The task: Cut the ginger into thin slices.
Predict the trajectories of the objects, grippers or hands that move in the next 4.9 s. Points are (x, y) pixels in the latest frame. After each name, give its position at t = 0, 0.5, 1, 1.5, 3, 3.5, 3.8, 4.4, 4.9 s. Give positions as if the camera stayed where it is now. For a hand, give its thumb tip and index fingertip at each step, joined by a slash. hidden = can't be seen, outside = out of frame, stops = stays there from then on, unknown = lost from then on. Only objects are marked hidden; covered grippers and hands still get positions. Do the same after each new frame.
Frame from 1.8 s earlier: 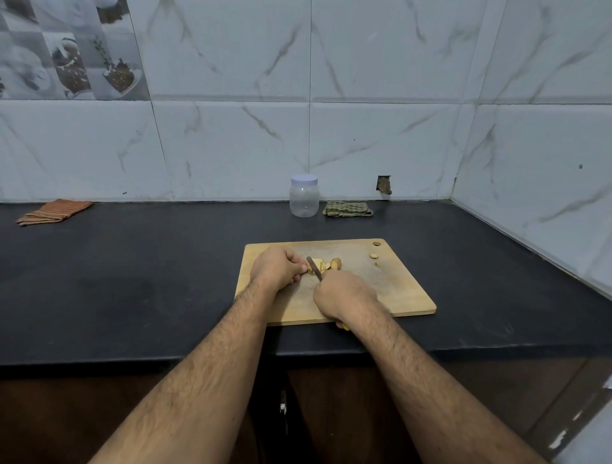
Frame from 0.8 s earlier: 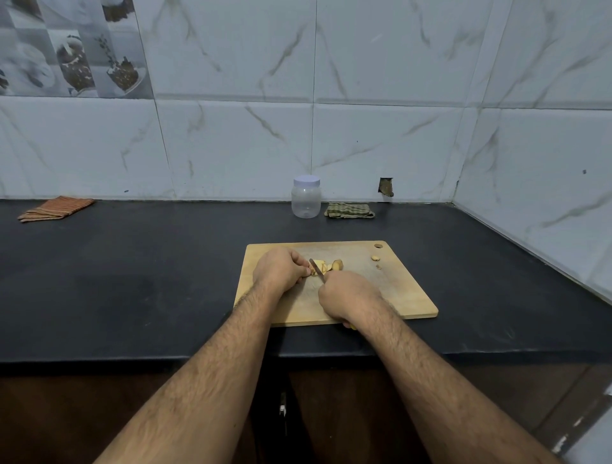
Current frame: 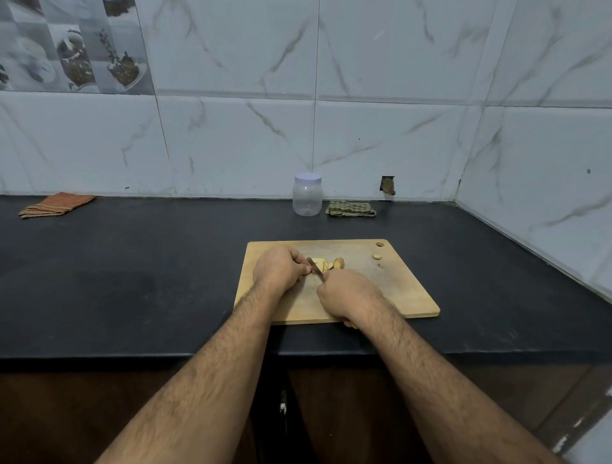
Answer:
right hand: (327, 284)/(325, 285) (334, 283)/(334, 285) (336, 292)/(334, 294) (333, 292)/(330, 295) (331, 285)/(330, 290) (327, 290)/(327, 292) (328, 293)/(329, 298) (328, 284)/(329, 290) (328, 287)/(329, 295)

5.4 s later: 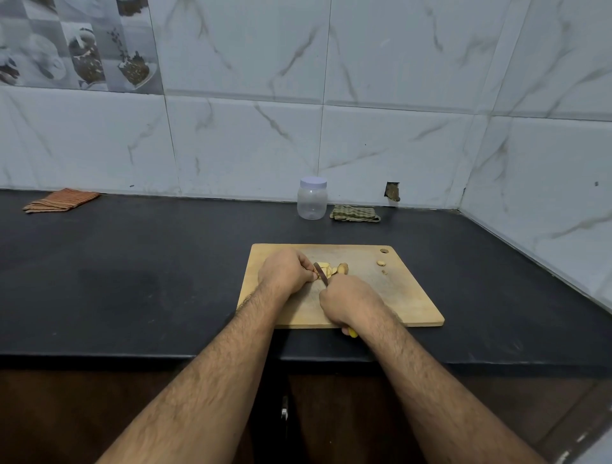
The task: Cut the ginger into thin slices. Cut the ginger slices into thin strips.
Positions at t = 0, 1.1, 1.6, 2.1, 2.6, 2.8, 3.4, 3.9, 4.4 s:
yellow-handled knife: (326, 282) (325, 283) (324, 282) (328, 289) (330, 290) (330, 289) (350, 291) (349, 288) (346, 282)
piece of ginger: (317, 276) (315, 276) (315, 275) (315, 275) (314, 274) (313, 274) (320, 272) (330, 267) (320, 274)
pile of ginger slices: (327, 269) (327, 269) (327, 269) (327, 269) (327, 269) (327, 269) (327, 269) (328, 266) (312, 270)
left hand: (315, 274)/(313, 275) (314, 274)/(312, 276) (313, 272)/(312, 275) (315, 274)/(313, 271) (315, 275)/(312, 273) (313, 274)/(311, 274) (319, 266)/(311, 256) (329, 272)/(334, 261) (312, 277)/(323, 276)
right hand: (334, 297)/(333, 300) (331, 297)/(331, 296) (325, 292)/(327, 296) (334, 303)/(333, 307) (340, 305)/(339, 307) (340, 304)/(338, 305) (360, 307)/(358, 317) (360, 307)/(356, 316) (361, 303)/(358, 306)

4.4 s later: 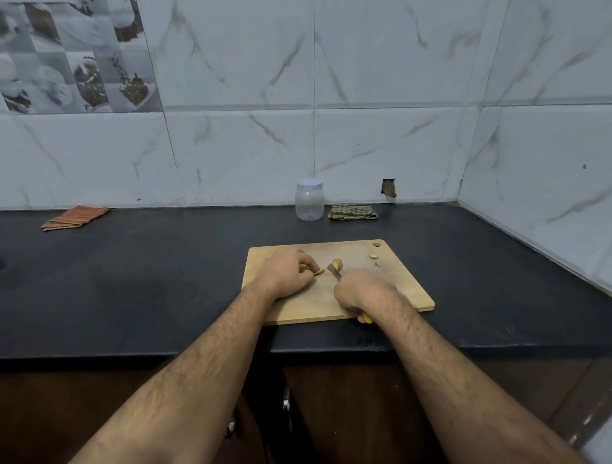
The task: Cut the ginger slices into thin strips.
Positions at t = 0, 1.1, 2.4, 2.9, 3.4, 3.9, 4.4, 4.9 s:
yellow-handled knife: (339, 277) (340, 285) (330, 286) (330, 286) (325, 284) (332, 289) (328, 287) (321, 282)
right hand: (354, 296)/(352, 299) (350, 300)/(347, 306) (339, 293)/(320, 274) (339, 292)/(320, 275) (336, 293)/(317, 280) (347, 303)/(325, 278) (338, 297)/(319, 279) (334, 295)/(320, 284)

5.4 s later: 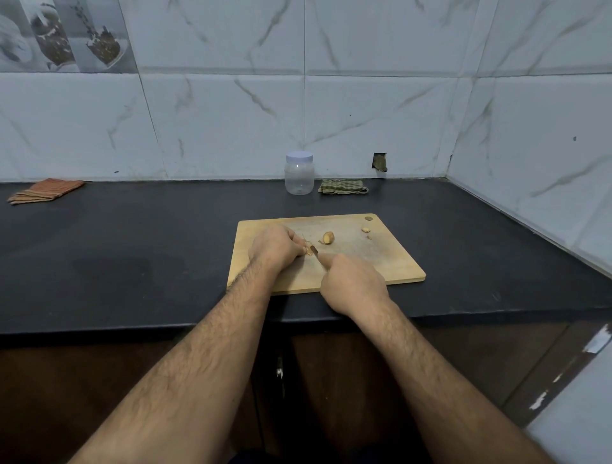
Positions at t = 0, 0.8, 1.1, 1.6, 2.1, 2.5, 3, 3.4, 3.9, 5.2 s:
right hand: (334, 275)/(314, 252) (336, 276)/(316, 258) (335, 270)/(316, 245) (327, 270)/(308, 248) (330, 279)/(313, 268) (331, 277)/(313, 259) (328, 271)/(309, 248) (328, 271)/(310, 261) (333, 275)/(313, 260) (328, 275)/(310, 267)

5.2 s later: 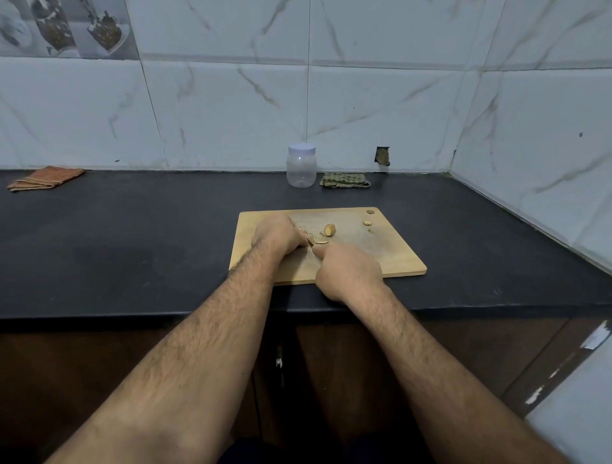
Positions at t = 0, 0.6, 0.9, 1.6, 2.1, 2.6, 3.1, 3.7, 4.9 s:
yellow-handled knife: (316, 252) (319, 249) (308, 243) (309, 243) (327, 246) (324, 251) (325, 254) (328, 256) (324, 251)
piece of ginger: (309, 241) (308, 238) (304, 235) (293, 241) (291, 243) (289, 244) (290, 244) (289, 243) (313, 246)
left hand: (306, 239)/(299, 240) (300, 243)/(304, 241) (298, 231)/(303, 225) (288, 226)/(293, 224) (284, 225)/(290, 221) (278, 230)/(284, 231) (277, 242)/(287, 239) (283, 247)/(285, 240) (307, 246)/(309, 246)
right hand: (330, 266)/(312, 259) (333, 267)/(315, 239) (320, 258)/(306, 242) (318, 255)/(307, 245) (339, 266)/(324, 235) (332, 265)/(322, 243) (332, 267)/(326, 250) (338, 267)/(336, 264) (337, 268)/(319, 243)

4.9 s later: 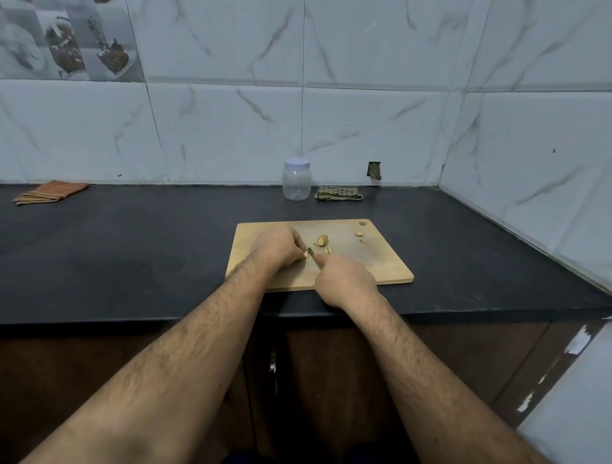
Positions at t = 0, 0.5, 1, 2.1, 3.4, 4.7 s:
right hand: (328, 275)/(311, 252) (324, 274)/(309, 253) (325, 274)/(312, 253) (324, 283)/(312, 269) (322, 274)/(307, 262) (324, 272)/(309, 247)

